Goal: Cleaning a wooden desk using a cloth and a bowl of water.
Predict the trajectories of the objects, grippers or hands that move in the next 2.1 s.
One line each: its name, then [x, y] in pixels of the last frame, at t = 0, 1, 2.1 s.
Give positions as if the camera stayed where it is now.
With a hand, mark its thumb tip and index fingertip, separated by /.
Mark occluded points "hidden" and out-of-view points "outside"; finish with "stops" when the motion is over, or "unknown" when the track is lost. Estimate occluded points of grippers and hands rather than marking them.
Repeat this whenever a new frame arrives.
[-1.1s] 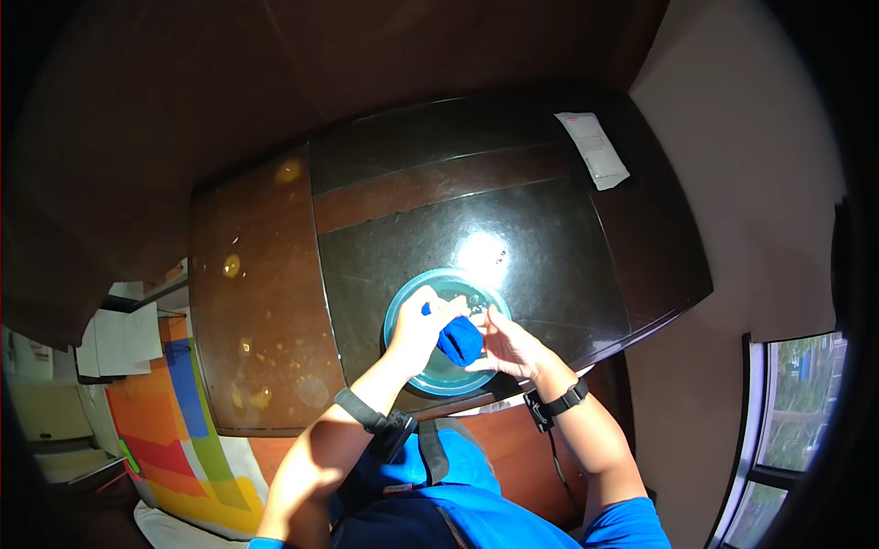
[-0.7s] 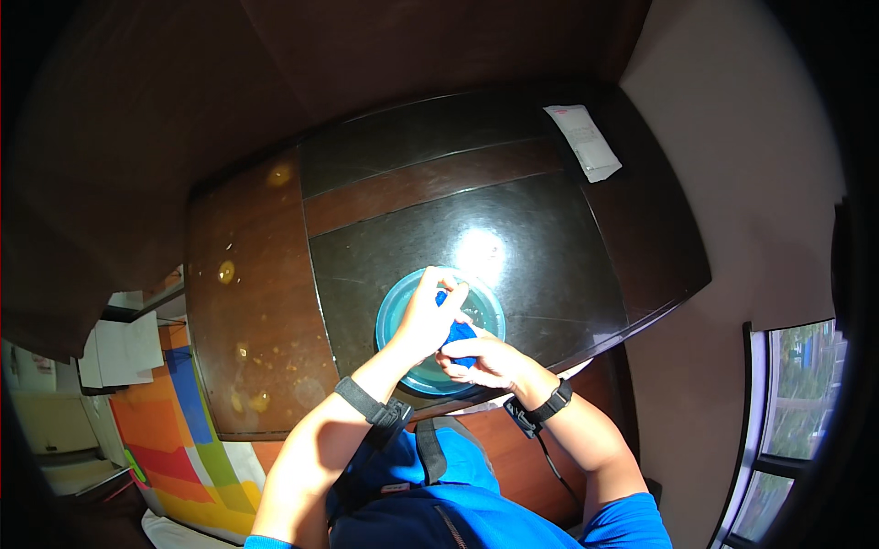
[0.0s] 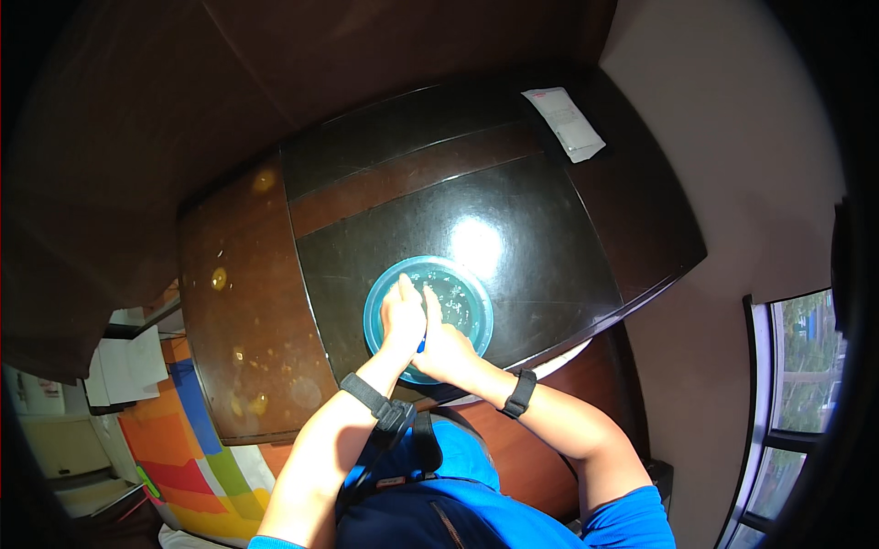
blue cloth: [422, 340] [441, 299] [197, 498]
left hand: [404, 275]/[417, 300] [404, 300]/[406, 292] [192, 521]/[203, 516]
right hand: [407, 353]/[434, 290] [433, 317]/[462, 283] [186, 492]/[191, 493]

